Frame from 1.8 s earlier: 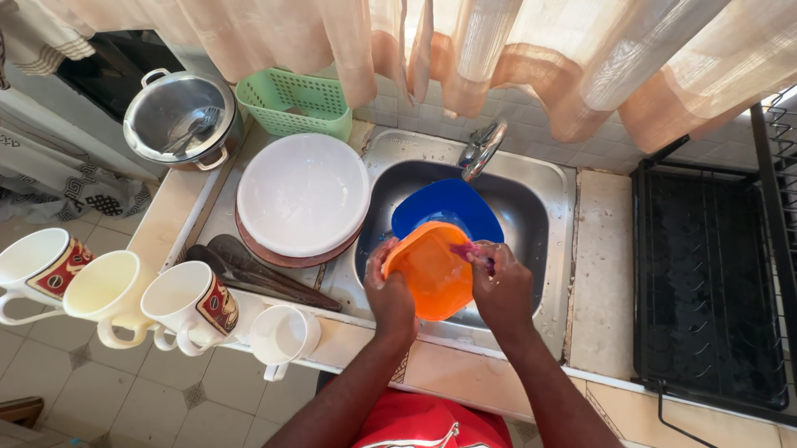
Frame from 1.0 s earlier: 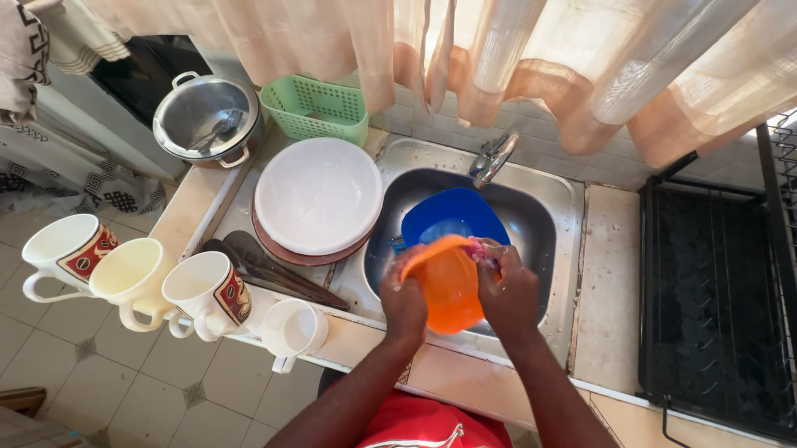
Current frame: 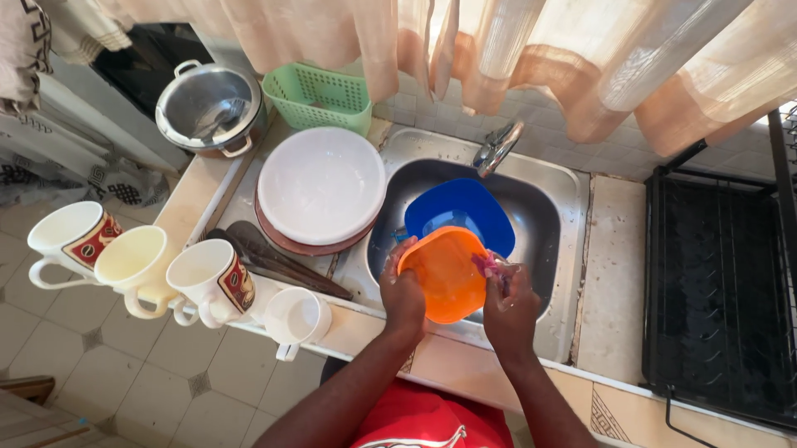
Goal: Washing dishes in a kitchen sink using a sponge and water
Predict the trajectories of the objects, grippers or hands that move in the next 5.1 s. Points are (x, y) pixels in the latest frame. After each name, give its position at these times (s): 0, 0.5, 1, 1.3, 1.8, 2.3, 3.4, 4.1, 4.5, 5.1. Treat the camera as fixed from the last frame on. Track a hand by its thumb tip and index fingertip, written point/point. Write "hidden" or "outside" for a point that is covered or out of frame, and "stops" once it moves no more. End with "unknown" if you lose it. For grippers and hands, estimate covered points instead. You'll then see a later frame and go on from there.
pink scouring sponge: (491, 268) (502, 276) (527, 285) (517, 299) (521, 308) (529, 304) hidden hidden hidden hidden
left hand: (416, 268)/(410, 238) (420, 284)/(412, 255) (442, 284)/(432, 273) (447, 289)/(439, 276) (445, 278)/(445, 274) (448, 291)/(446, 281) (446, 297)/(437, 275) (469, 290)/(473, 264) (465, 275)/(470, 246) (439, 267)/(443, 228)
right hand: (488, 272)/(494, 269) (520, 278)/(523, 279) (535, 281)/(545, 285) (529, 293)/(538, 290) (527, 293)/(538, 297) (526, 285)/(533, 284) (465, 309)/(474, 245) (489, 262)/(469, 248) (482, 290)/(481, 258) (464, 247)/(457, 213)

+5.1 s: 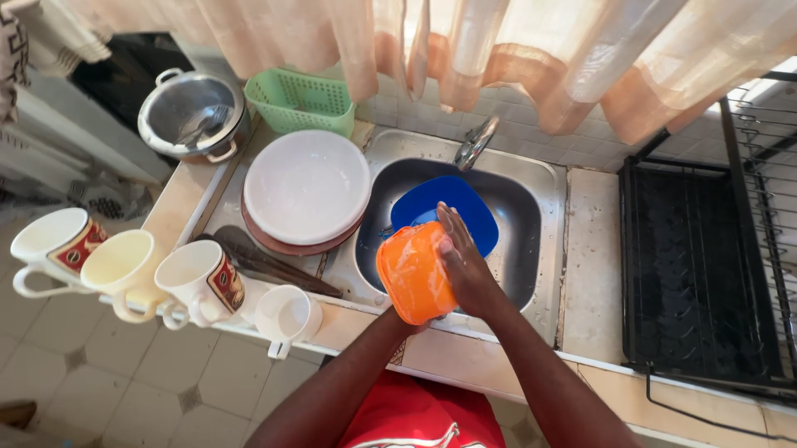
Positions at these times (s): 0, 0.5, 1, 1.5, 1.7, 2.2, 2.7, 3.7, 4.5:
orange plastic container: (417, 273) (425, 290) (431, 273) (420, 260) (432, 257) (451, 252) (438, 254) (464, 264) (451, 293)
pink scouring sponge: hidden (421, 255) hidden hidden hidden (495, 284) (510, 276) (516, 271) (490, 279)
left hand: (421, 265)/(423, 227) (401, 274)/(383, 249) (386, 253)/(383, 229) (407, 240)/(416, 223) (410, 241)/(421, 229) (420, 265)/(409, 229) (425, 279)/(404, 244) (479, 309)/(468, 267) (460, 293)/(446, 296)
right hand: (443, 243)/(436, 212) (408, 260)/(403, 247) (451, 216)/(419, 226) (472, 248)/(457, 230) (484, 258)/(460, 244) (503, 269)/(487, 261) (510, 273)/(511, 263) (517, 265)/(504, 258) (475, 272)/(471, 269)

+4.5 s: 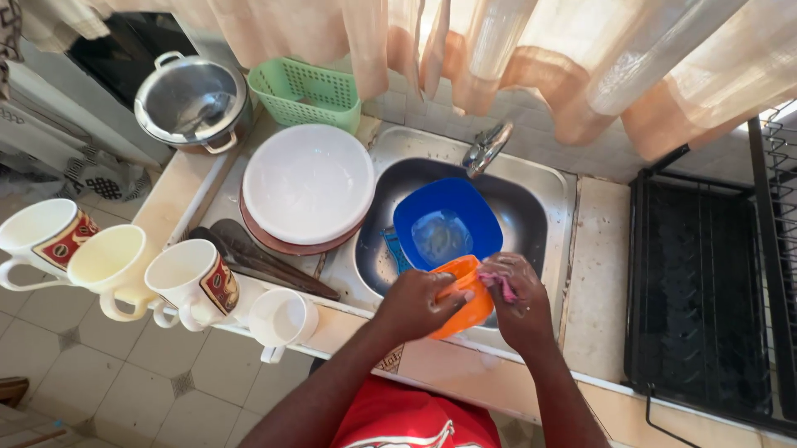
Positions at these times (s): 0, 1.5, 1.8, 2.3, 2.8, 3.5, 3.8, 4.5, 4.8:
orange plastic container: (458, 296) (454, 315) (460, 297) (460, 288) (457, 291) (461, 285) (466, 292) (462, 290) (461, 283)
pink scouring sponge: (499, 284) (505, 286) (484, 272) (491, 275) (513, 276) (475, 266) (505, 269) (508, 274) (482, 273)
left hand: (468, 298)/(452, 299) (462, 307)/(435, 302) (462, 274)/(448, 280) (458, 271)/(438, 280) (438, 259)/(425, 276) (458, 278)/(453, 268) (457, 275)/(450, 279) (451, 281)/(440, 277) (462, 277)/(450, 275)
right hand: (484, 276)/(480, 272) (485, 289)/(488, 295) (466, 273)/(469, 275) (473, 274)/(478, 278) (491, 276)/(494, 281) (470, 270)/(470, 267) (488, 265)/(488, 273) (495, 271)/(495, 276) (483, 278)/(475, 274)

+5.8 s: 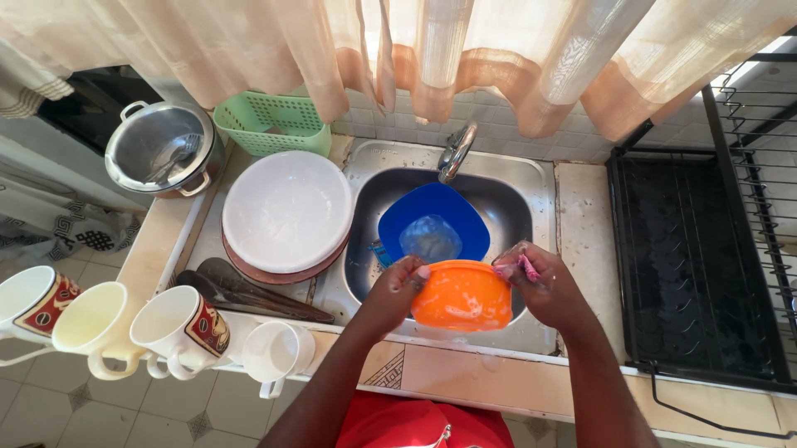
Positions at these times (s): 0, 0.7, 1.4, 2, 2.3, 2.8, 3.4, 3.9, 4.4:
orange plastic container: (462, 295) (456, 288) (437, 270) (467, 295) (470, 297) (434, 261) (429, 273) (387, 249) (308, 209)
pink scouring sponge: (519, 266) (515, 248) hidden hidden hidden hidden hidden (443, 301) (449, 305)
left hand: (429, 272)/(430, 289) (426, 264)/(423, 281) (419, 267)/(435, 277) (452, 301)/(442, 321) (470, 330)/(467, 329) (471, 311)/(463, 289) (466, 322)/(453, 322) (441, 291)/(420, 274) (334, 252)/(336, 224)
right hand: (500, 266)/(497, 270) (495, 240)/(491, 245) (439, 293)/(429, 259) (481, 252)/(438, 251) (474, 257)/(437, 250) (454, 275)/(430, 270) (459, 265)/(431, 268) (444, 267)/(421, 274) (451, 275)/(422, 280)

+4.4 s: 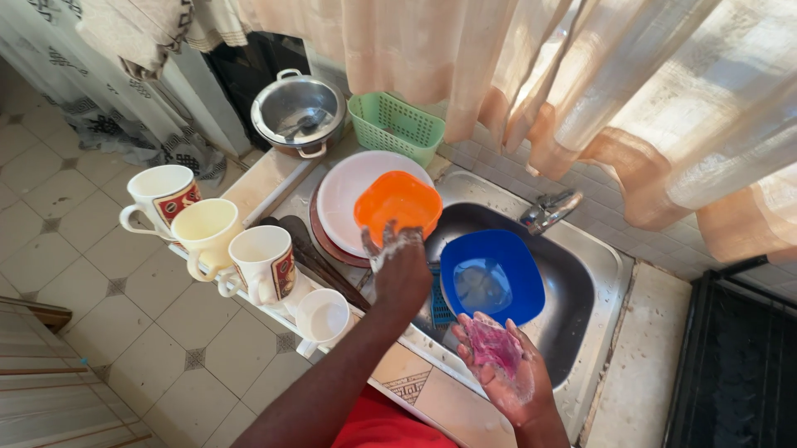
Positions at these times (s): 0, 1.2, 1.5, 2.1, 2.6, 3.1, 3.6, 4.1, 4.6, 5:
pink scouring sponge: (494, 348) (516, 332) (515, 327) (531, 333) (549, 353) (579, 352) (575, 341) (571, 331) (570, 349) (536, 378)
blue plastic bowl: (492, 279) (491, 276) (491, 276) (514, 279) (530, 291) (540, 292) (554, 287) (555, 276) (563, 288) (513, 303)
small white plastic bowl: hidden (485, 296) (482, 294) (476, 284) (476, 280) (479, 280) (485, 282) (488, 282) (485, 280) (482, 261)
left hand: (409, 255)/(418, 232) (463, 302)/(439, 282) (465, 302)/(442, 284) (449, 292)/(444, 282) (441, 281)/(441, 281) (462, 296)/(458, 299) (462, 299)/(460, 300) (460, 300)/(459, 301) (466, 301)/(464, 302) (478, 299)/(474, 281)
right hand: (508, 321)/(475, 315) (512, 312)/(516, 318) (513, 314)/(517, 323) (539, 323)/(538, 322) (554, 343)/(579, 334) (571, 348)/(600, 334) (592, 346)/(612, 330) (594, 329)/(616, 318) (589, 345)/(612, 337) (542, 360)/(564, 359)

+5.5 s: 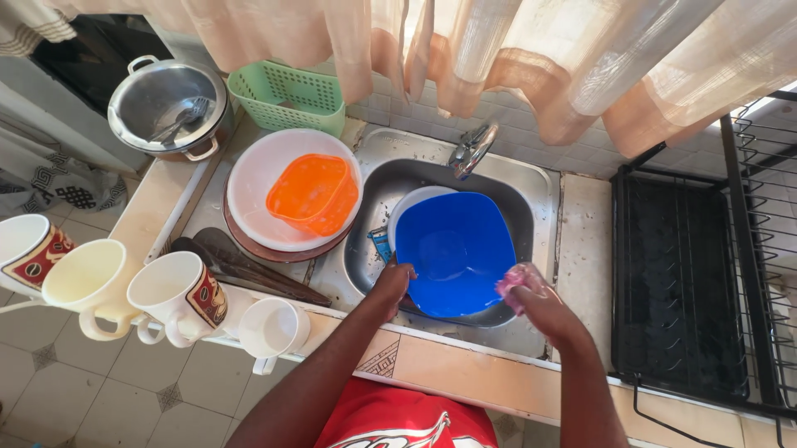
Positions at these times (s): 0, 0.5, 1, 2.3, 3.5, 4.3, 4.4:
pink scouring sponge: (512, 286) (498, 281) (495, 269) (422, 258) (418, 273) (448, 302) (421, 286)
blue plastic bowl: (456, 254) (454, 255) (451, 254) (463, 254) (462, 253) (470, 280) (472, 281)
left hand: (415, 275)/(397, 251) (414, 282)/(393, 245) (413, 279)/(391, 244) (422, 281)/(404, 235) (418, 265)/(400, 231) (399, 291)/(412, 245) (401, 293)/(416, 246)
right hand: (505, 286)/(501, 281) (494, 268)/(492, 265) (499, 264)/(489, 254) (421, 267)/(420, 274) (417, 287)/(417, 280) (401, 371)/(441, 308) (378, 360)/(413, 289)

